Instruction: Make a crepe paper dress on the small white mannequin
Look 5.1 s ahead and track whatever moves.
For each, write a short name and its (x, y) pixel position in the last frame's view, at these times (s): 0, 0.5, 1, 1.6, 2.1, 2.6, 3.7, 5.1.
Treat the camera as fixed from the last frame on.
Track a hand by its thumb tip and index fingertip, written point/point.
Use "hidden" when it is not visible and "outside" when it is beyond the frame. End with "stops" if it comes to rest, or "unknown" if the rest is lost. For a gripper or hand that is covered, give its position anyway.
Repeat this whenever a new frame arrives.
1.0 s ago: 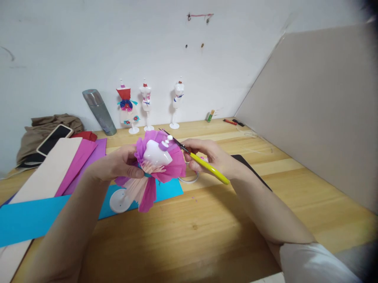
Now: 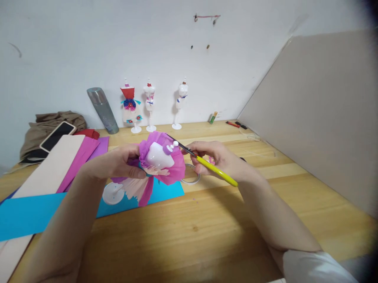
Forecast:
small white mannequin in pink and purple crepe paper dress: (148, 168) (148, 171) (151, 171) (151, 171) (151, 172) (151, 172) (150, 172) (151, 176)
scissors with yellow and red handles: (200, 159) (198, 160) (197, 161) (199, 161) (201, 163) (201, 163) (203, 163) (206, 164)
left hand: (150, 175)/(157, 163) (153, 182)/(157, 175) (155, 183)/(155, 177) (155, 183)/(155, 176) (155, 184)/(155, 178) (153, 184)/(156, 177) (154, 184)/(156, 177) (153, 190)/(151, 185)
right hand: (187, 169)/(184, 161) (195, 174)/(187, 164) (189, 176)/(183, 163) (192, 175)/(186, 165) (194, 176)/(188, 165) (195, 178)/(188, 164) (189, 173)/(181, 162) (196, 179)/(197, 170)

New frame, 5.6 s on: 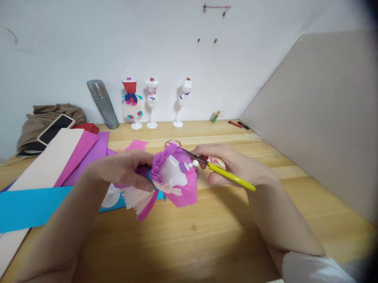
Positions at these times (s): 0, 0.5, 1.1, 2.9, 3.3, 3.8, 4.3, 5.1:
small white mannequin in pink and purple crepe paper dress: (155, 178) (131, 150) (137, 132) (137, 131) (137, 131) (137, 131) (136, 133) (159, 125)
scissors with yellow and red handles: (211, 166) (208, 163) (204, 160) (227, 148) (229, 142) (220, 160) (204, 171) (200, 140)
left hand: (156, 191)/(160, 183) (137, 156)/(135, 151) (145, 133)/(141, 121) (179, 170)/(174, 175) (220, 169)/(207, 175) (185, 178)/(165, 180) (144, 140)/(136, 124) (163, 133)/(157, 130)

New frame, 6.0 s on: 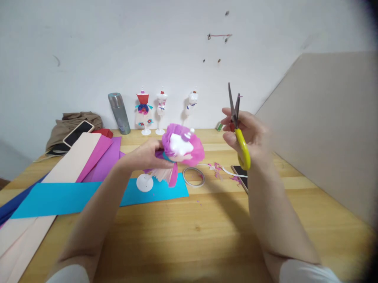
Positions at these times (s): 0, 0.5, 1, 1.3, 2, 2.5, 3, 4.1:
small white mannequin in pink and purple crepe paper dress: (169, 155) (152, 195) (158, 192) (160, 194) (161, 196) (161, 198) stops
scissors with yellow and red handles: (237, 127) (207, 171) (196, 176) (197, 176) (197, 177) (198, 179) (199, 180) (202, 180)
left hand: (173, 164)/(174, 157) (140, 217)/(154, 205) (149, 212)/(160, 205) (148, 219)/(161, 205) (153, 219)/(167, 210) (152, 218)/(161, 210) (150, 217)/(164, 211) (151, 218)/(157, 211)
right hand: (220, 131)/(219, 111) (202, 189)/(182, 159) (185, 191)/(172, 167) (192, 196)/(175, 164) (192, 197)/(175, 165) (194, 197)/(177, 169) (194, 197)/(179, 171) (196, 189)/(187, 172)

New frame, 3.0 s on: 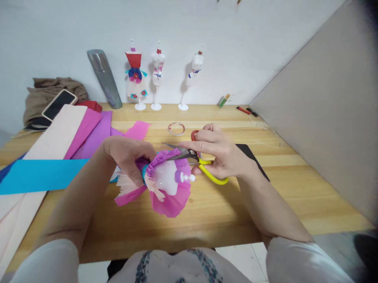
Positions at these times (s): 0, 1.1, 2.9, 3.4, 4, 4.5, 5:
small white mannequin in pink and purple crepe paper dress: (153, 178) (153, 178) (133, 104) (143, 110) (147, 109) (154, 108) (153, 106)
scissors with yellow and red handles: (198, 157) (202, 157) (184, 188) (172, 192) stops
left hand: (142, 195)/(158, 188) (143, 197)/(150, 189) (146, 106)/(139, 97) (156, 111)/(150, 105) (159, 110)/(155, 104) stops
right hand: (191, 175)/(175, 148) (193, 166)/(184, 148) (179, 182)/(181, 181) (175, 191)/(172, 191) (178, 194)/(174, 190) (178, 195)/(171, 190) (169, 125)/(163, 118)

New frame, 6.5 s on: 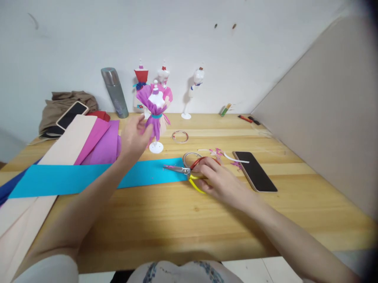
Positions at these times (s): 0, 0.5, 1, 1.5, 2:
scissors with yellow and red handles: (191, 173) (193, 173) (216, 168) (269, 107) (266, 100)
left hand: (150, 125)/(148, 119) (178, 170)/(171, 175) (166, 176)/(164, 177) (201, 167)/(197, 173) (218, 162)/(222, 158)
right hand: (202, 176)/(194, 177) (201, 174)/(195, 177) (221, 173)/(215, 174) (257, 123)/(267, 109) (252, 123)/(265, 106)

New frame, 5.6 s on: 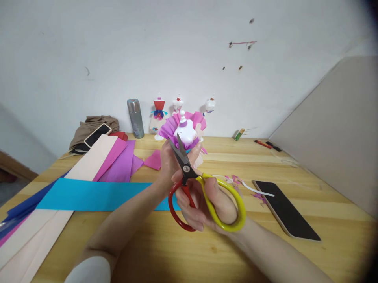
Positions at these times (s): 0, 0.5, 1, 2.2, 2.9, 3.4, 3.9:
small white mannequin in pink and purple crepe paper dress: hidden hidden (187, 146) (175, 146) (183, 142) (188, 144) (189, 144)
scissors with yellow and red handles: (192, 181) (192, 182) (190, 189) (289, 166) (221, 151) stops
right hand: (212, 175)/(180, 189) (211, 176)/(171, 186) (207, 193)/(167, 193) (308, 162)/(254, 164) (213, 151)/(202, 143) (212, 152)/(199, 142) (208, 152)/(200, 143)

